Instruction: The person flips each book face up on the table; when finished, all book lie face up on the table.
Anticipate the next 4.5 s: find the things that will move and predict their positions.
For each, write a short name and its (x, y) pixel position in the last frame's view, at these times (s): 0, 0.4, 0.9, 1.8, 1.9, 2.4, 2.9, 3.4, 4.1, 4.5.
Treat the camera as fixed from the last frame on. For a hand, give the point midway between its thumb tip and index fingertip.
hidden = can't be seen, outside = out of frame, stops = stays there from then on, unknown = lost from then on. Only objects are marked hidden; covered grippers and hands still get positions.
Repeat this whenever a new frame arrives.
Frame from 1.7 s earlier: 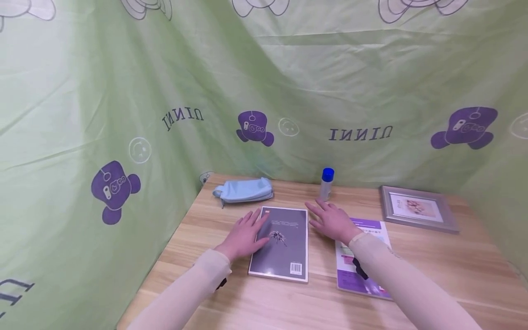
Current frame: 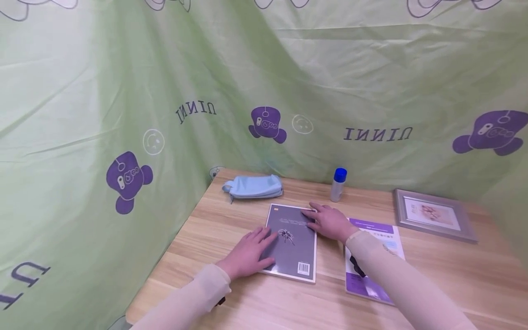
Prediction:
left hand: (276, 248) (276, 256) (275, 260) (275, 264) (275, 264) (276, 264) stops

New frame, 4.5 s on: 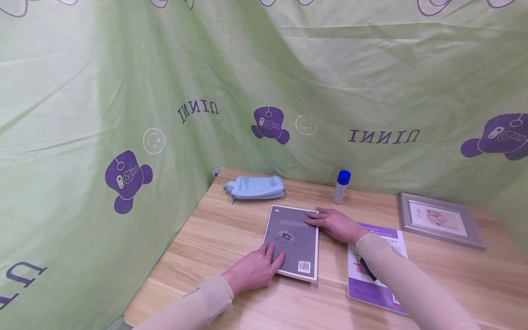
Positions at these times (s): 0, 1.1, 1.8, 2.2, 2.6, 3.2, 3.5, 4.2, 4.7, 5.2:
BK magazine with gray back cover: (290, 241) (290, 241) (289, 237) (289, 233) (289, 231) (290, 226) (290, 223) (291, 218) (292, 217) (290, 214)
left hand: (280, 265) (278, 263) (273, 257) (272, 252) (272, 249) (267, 240) (265, 236) (262, 233) (261, 229) (259, 222)
right hand: (312, 225) (313, 224) (312, 219) (313, 215) (315, 213) (317, 210) (318, 209) (321, 204) stops

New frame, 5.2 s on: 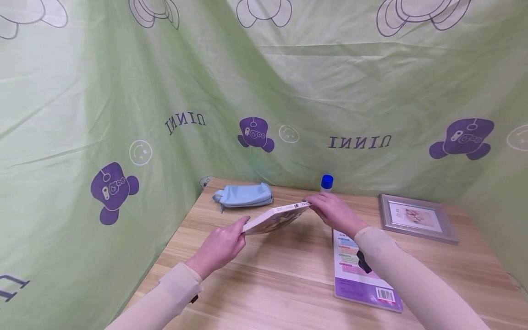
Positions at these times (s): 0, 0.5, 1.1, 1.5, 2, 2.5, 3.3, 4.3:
left hand: (246, 228) (244, 223) (243, 221) (242, 218) (241, 216) (240, 214) (244, 215) (243, 218)
right hand: (308, 206) (309, 204) (309, 205) (308, 204) (308, 203) (306, 202) (305, 205) (302, 215)

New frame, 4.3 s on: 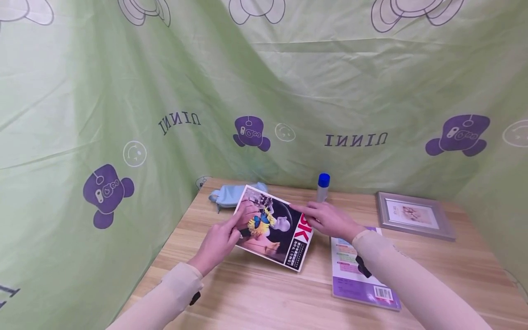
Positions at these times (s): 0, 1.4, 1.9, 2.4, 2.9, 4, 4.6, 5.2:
BK magazine with gray back cover: (271, 227) (271, 234) (271, 240) (272, 244) (271, 246) stops
left hand: (240, 218) (240, 224) (240, 229) (243, 232) (242, 236) (241, 237) (241, 238) (247, 224)
right hand: (299, 214) (294, 220) (292, 225) (293, 228) (291, 231) (291, 231) (291, 231) (288, 252)

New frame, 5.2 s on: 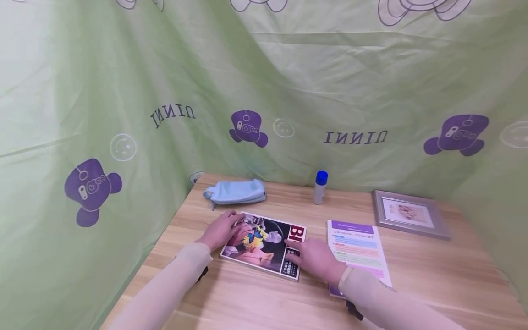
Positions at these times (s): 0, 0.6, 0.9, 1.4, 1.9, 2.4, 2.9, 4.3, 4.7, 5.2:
left hand: (242, 223) (245, 221) (245, 222) (241, 225) (239, 228) (236, 232) (234, 236) (233, 248) (233, 253) (233, 261)
right hand: (285, 251) (282, 263) (283, 263) (284, 262) (287, 259) (289, 254) (291, 249) (293, 238) (293, 234) (291, 229)

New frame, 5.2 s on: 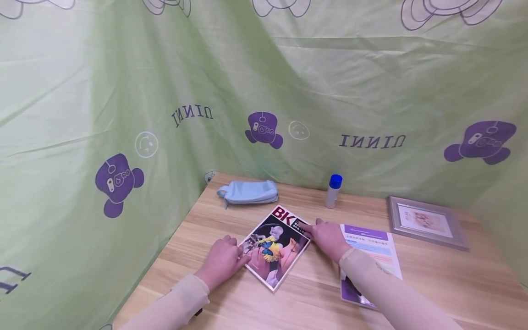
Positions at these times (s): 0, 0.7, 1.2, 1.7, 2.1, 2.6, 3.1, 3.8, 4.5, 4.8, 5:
left hand: (245, 259) (248, 267) (251, 275) (253, 276) (253, 276) (251, 277) (263, 262) (317, 262) (353, 285) (359, 294) (359, 296)
right hand: (303, 231) (300, 225) (297, 220) (296, 219) (295, 218) (294, 219) (308, 223) (360, 229) (381, 237) stops

